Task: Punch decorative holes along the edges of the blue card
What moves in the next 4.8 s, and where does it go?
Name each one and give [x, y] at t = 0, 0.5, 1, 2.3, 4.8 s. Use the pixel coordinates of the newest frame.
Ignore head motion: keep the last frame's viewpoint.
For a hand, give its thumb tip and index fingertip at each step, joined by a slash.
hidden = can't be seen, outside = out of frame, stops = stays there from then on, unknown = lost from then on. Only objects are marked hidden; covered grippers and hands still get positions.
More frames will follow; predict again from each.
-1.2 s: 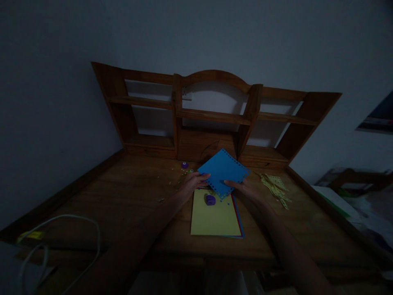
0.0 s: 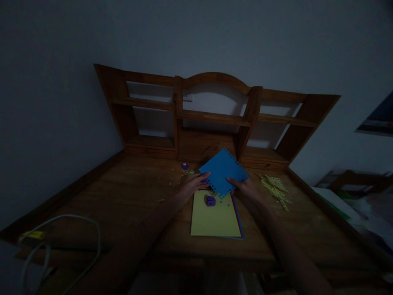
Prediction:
blue card: [224, 172] [227, 170] [229, 168] [229, 168] [257, 158]
purple craft punch: [205, 180] [203, 177] [199, 173] [191, 171] hidden
left hand: [209, 175]/[211, 175] [205, 171]/[208, 171] [199, 165]/[203, 170] [187, 162]/[197, 170] unknown
right hand: [229, 179]/[231, 175] [232, 175]/[235, 171] [234, 173]/[238, 169] [234, 174]/[237, 169] [254, 169]/[257, 169]

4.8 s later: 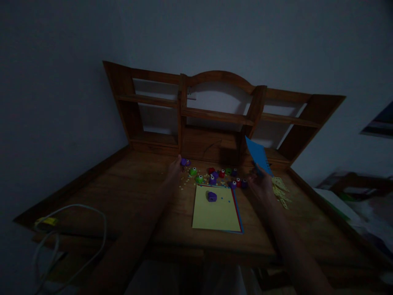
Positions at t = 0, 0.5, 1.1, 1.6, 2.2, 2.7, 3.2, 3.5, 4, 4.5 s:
blue card: [259, 157] [256, 157] [257, 159] [255, 160] [253, 160] [246, 161] [237, 162] [236, 162] stops
red craft punch: [238, 183] [238, 183] [238, 183] [238, 183] [237, 175] [208, 161] [204, 163] [208, 165] hidden hidden

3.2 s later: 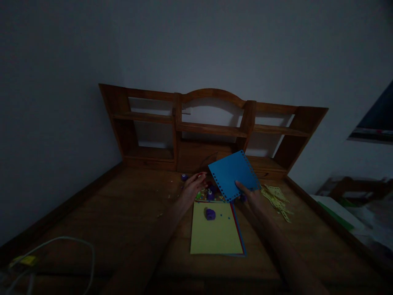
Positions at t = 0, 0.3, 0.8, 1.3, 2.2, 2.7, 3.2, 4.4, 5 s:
red craft punch: [201, 178] [205, 180] hidden hidden [206, 184] [208, 185] [208, 186] [206, 182] [206, 182]
right hand: [238, 181]/[241, 177] [238, 181]/[241, 176] [237, 181]/[238, 180] [236, 182]/[240, 187] [236, 182]/[241, 189] [236, 182]/[239, 188] [235, 183]/[240, 189] [232, 183]/[237, 179] [232, 183]/[235, 177]

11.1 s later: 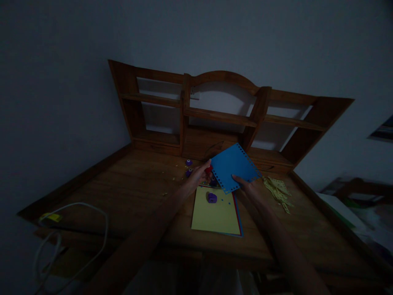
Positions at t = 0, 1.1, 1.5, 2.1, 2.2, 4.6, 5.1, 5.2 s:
blue card: [234, 168] [236, 167] [236, 166] [248, 163] [249, 163] [245, 164] stops
red craft punch: [208, 170] [201, 166] [213, 179] [213, 180] [214, 182] [219, 189] stops
left hand: [210, 161]/[213, 170] [199, 157]/[203, 172] [215, 169]/[206, 183] [220, 178]/[212, 186] [222, 183]/[215, 187] [222, 186]/[221, 189] stops
right hand: [234, 174]/[237, 166] [237, 174]/[242, 166] [238, 174]/[242, 165] [247, 170]/[250, 167] stops

